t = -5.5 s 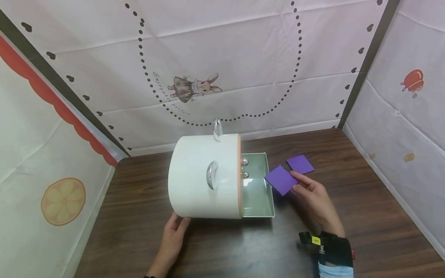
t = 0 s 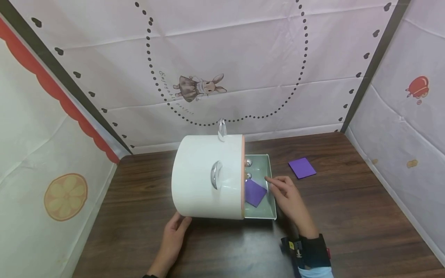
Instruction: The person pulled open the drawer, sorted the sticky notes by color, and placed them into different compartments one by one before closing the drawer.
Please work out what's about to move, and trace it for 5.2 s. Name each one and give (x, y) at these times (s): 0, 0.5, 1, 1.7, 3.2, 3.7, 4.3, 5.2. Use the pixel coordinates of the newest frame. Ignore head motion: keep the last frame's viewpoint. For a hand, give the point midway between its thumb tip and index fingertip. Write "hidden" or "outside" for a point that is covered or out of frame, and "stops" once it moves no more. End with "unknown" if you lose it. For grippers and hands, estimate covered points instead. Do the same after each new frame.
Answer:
purple sticky note pad: (302, 168) (302, 168) (302, 168) (293, 189) (293, 189) (293, 178) (286, 178) (278, 177)
right hand: (259, 181) (268, 174) (288, 177) (292, 186) (295, 181) (295, 174) (291, 174) (283, 175)

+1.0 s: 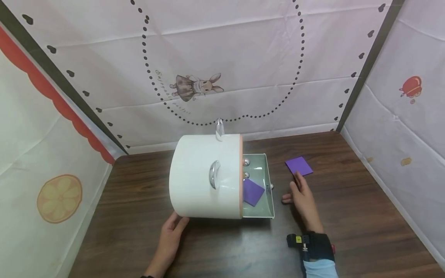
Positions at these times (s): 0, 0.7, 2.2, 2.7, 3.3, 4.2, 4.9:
purple sticky note pad: (299, 167) (291, 188) (291, 188) (290, 177) (284, 177) (276, 176) (266, 176)
right hand: (285, 176) (289, 185) (292, 180) (292, 173) (288, 173) (281, 174) (272, 174)

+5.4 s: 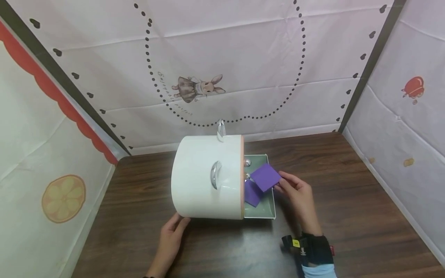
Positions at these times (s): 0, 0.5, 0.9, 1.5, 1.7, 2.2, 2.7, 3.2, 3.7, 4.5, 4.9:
purple sticky note pad: (266, 178) (263, 180) (260, 183) (249, 190) stops
right hand: (271, 176) (268, 177) (265, 178) (260, 181) (260, 181) (266, 182) (261, 184) (259, 183) (258, 184) (256, 183) (254, 184)

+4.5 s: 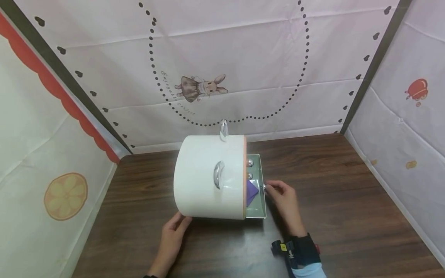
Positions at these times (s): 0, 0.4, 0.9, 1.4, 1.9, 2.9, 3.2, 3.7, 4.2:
right hand: (258, 183) (256, 184) (254, 184) (252, 184) (251, 184) (247, 185) (244, 186) stops

